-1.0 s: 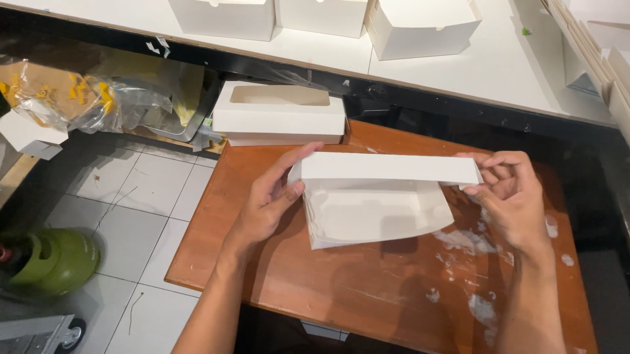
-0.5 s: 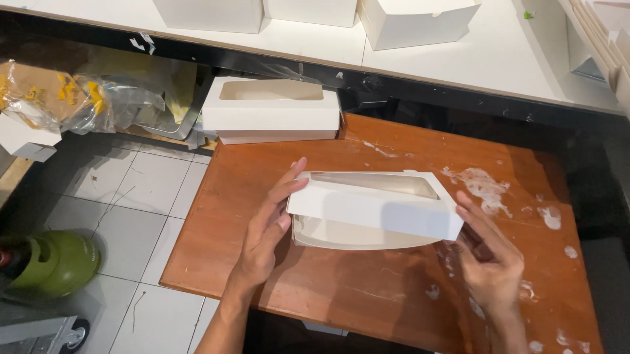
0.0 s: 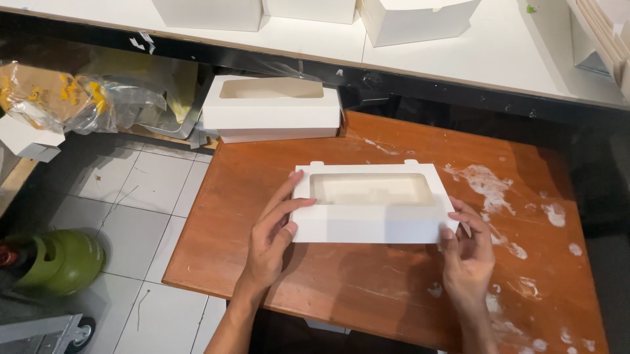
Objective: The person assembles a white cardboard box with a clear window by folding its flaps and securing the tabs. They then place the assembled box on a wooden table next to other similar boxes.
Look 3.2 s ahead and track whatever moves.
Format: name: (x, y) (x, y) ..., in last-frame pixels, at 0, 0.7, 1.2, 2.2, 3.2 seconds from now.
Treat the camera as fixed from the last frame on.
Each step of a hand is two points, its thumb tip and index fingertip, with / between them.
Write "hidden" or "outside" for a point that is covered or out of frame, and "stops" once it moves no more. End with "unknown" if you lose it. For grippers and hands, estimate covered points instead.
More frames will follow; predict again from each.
white cardboard box with clear window: (374, 203) (368, 204) (365, 205) (370, 203) (342, 142)
left hand: (296, 221)/(313, 199) (313, 226)/(295, 179) (318, 225)/(287, 177) (304, 227)/(288, 176) (225, 117)/(231, 102)
right hand: (449, 230)/(452, 215) (442, 228)/(442, 206) (438, 221)/(439, 195) (448, 248)/(451, 206) (437, 169)/(440, 144)

